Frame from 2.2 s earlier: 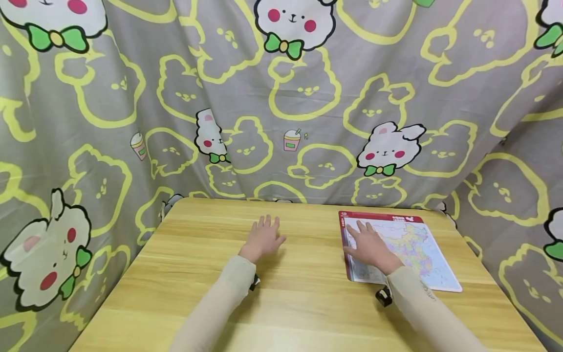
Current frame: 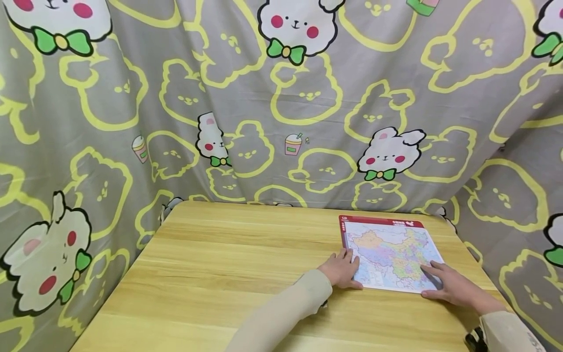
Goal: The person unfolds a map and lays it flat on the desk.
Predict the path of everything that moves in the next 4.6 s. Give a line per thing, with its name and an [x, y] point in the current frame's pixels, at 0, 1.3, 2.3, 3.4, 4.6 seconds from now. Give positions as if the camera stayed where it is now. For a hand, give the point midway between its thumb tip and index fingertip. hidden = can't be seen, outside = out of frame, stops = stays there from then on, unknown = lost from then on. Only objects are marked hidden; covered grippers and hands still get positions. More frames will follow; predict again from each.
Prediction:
folded map with red border: [393, 252] [377, 254] [363, 254] [346, 253] [330, 252]
left hand: [364, 276] [348, 279] [333, 280] unknown
right hand: [424, 283] [408, 287] [393, 286] [374, 284] [356, 280]

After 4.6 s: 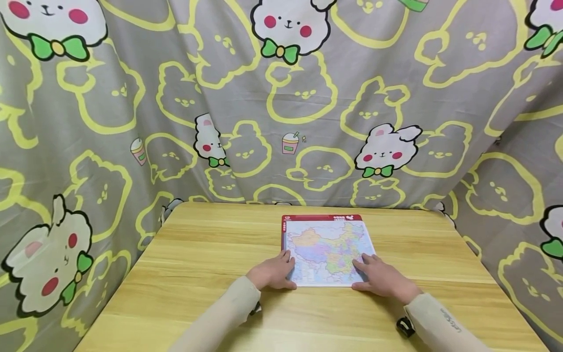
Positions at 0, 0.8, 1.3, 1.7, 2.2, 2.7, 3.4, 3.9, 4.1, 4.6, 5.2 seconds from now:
folded map with red border: [328, 249] [316, 249] [310, 250] [306, 250] [301, 249] stops
left hand: [297, 276] [283, 277] unknown
right hand: [354, 276] [342, 278] [337, 277] [332, 278] [327, 278] unknown

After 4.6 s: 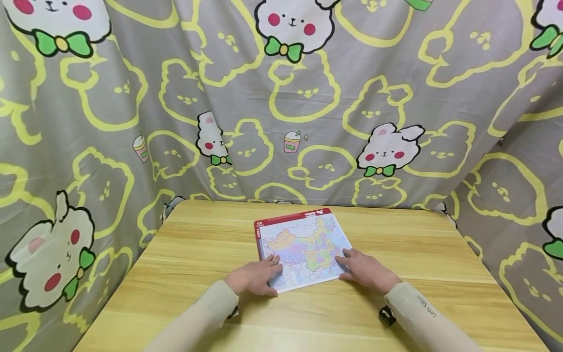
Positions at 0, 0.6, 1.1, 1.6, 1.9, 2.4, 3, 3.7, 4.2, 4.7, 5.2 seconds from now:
right hand: [339, 269] [342, 267] [344, 263] [345, 260] [346, 258] [346, 255] [347, 251] [345, 257] [332, 275] [314, 293] [307, 298]

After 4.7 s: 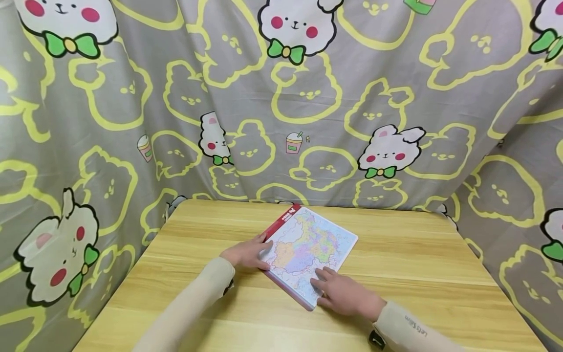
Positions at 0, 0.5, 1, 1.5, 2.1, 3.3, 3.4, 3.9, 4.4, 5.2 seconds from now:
right hand: [315, 293] [308, 297] [306, 298] [305, 299] [308, 298] [319, 293] [319, 292] [322, 288] [325, 283] [328, 273]

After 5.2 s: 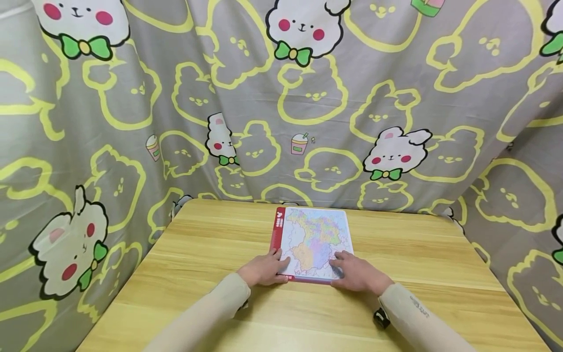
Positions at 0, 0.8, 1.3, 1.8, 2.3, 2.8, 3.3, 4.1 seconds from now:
left hand: [290, 272] [291, 268] [290, 266] [284, 264] [280, 264] unknown
right hand: [332, 274] [332, 269] [332, 269] [332, 268] [323, 267] [299, 269] [290, 269] [289, 268]

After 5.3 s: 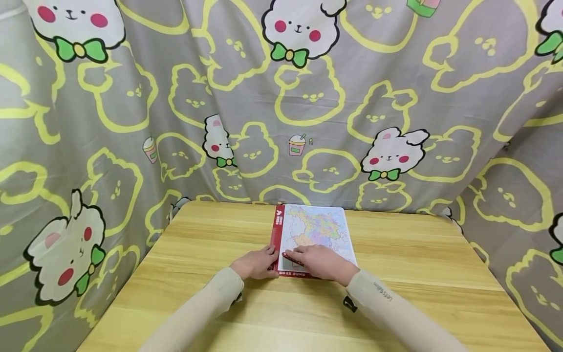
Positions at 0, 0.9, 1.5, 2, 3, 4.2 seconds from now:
right hand: [293, 261] [303, 249] [318, 244] [322, 243] [328, 242] [341, 236]

